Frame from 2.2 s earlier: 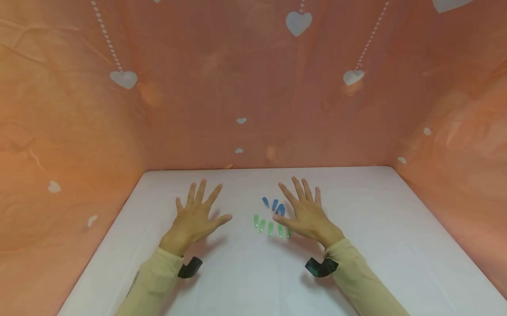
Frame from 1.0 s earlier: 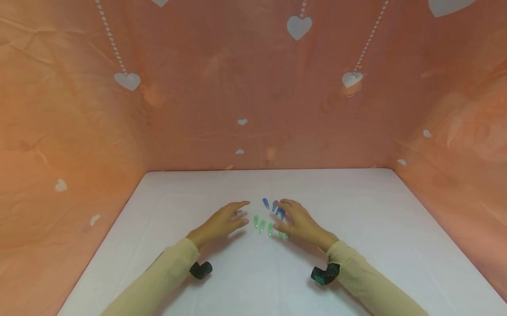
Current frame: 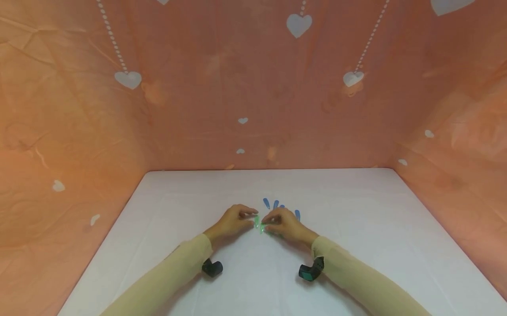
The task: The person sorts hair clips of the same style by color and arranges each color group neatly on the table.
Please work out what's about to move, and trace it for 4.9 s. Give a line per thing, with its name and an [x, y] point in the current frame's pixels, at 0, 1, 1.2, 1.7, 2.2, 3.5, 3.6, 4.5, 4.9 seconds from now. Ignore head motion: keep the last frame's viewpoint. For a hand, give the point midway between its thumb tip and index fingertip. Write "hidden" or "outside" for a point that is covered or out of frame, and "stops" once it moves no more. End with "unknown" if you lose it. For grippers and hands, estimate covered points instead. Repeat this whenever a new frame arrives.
green hair clip: [257, 221] [257, 221] [258, 221] [258, 216] [251, 212] [227, 209] [226, 210] [219, 208] [218, 209]
left hand: [253, 219] [257, 221] [257, 221] [255, 217] [249, 213] [224, 211] [223, 212] [215, 210] [216, 209]

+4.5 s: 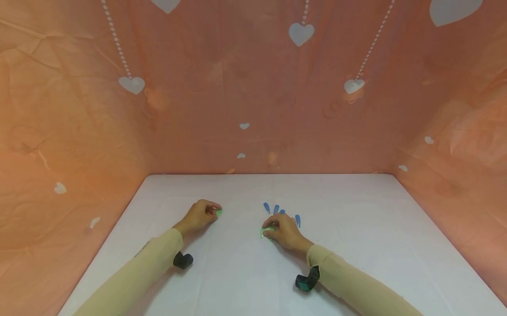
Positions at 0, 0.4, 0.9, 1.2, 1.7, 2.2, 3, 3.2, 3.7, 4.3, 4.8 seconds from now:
green hair clip: [263, 232] [263, 232] [263, 232] [263, 232] [264, 230] [262, 230] [253, 228] [250, 220] [238, 213] [226, 213] [226, 215]
right hand: [260, 231] [260, 230] [260, 231] [261, 231] [259, 230] [257, 231] [250, 227] [246, 220] [233, 213] [223, 214] [223, 215]

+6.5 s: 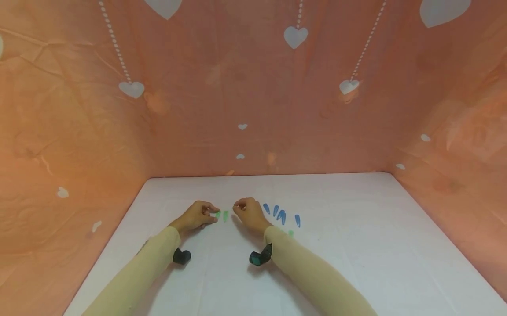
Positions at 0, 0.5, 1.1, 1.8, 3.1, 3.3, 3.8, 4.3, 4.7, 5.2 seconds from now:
green hair clip: [291, 235] [291, 235] [291, 235] [291, 235] [289, 233] [287, 231] [279, 220] [270, 213] [264, 209] [252, 209]
right hand: [230, 207] [240, 206] [262, 213] [281, 229] [287, 235] [286, 230] [277, 220] [267, 213] [261, 209] [249, 209]

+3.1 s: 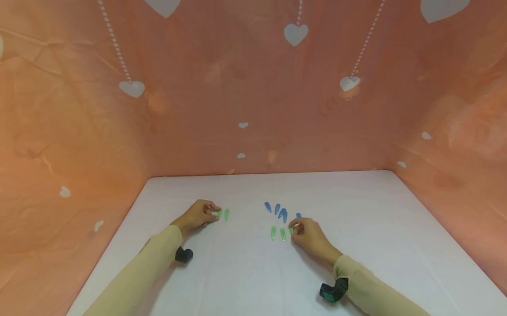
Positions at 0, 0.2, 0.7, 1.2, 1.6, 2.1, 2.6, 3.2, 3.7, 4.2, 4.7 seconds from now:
green hair clip: [292, 232] [290, 229] [282, 219] [272, 211] [266, 208] [254, 208] [241, 210] [234, 212] stops
right hand: [290, 233] [288, 229] [279, 218] [269, 212] [263, 208] [251, 208] [239, 211] [231, 213] stops

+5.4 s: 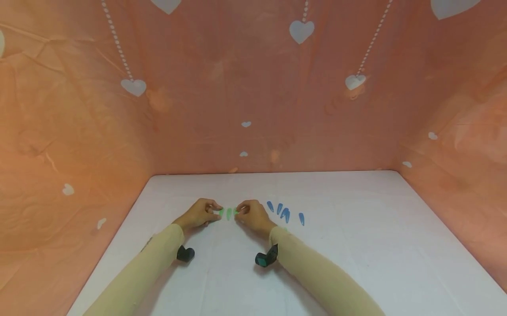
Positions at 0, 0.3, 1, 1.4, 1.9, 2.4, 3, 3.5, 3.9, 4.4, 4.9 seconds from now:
right hand: [233, 215] [233, 213] [240, 212] [246, 212] [258, 215] [272, 224] [280, 236] [280, 235] [279, 237] [281, 239] [279, 229]

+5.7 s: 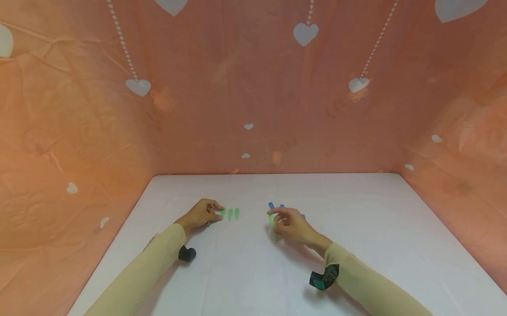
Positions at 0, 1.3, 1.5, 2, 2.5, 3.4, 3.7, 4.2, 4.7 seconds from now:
green hair clip: [273, 220] [251, 207] [248, 207] [245, 211] stops
right hand: [269, 222] [247, 207] [244, 208] [241, 212] [240, 213] [240, 214] [240, 214] [239, 212] [242, 210]

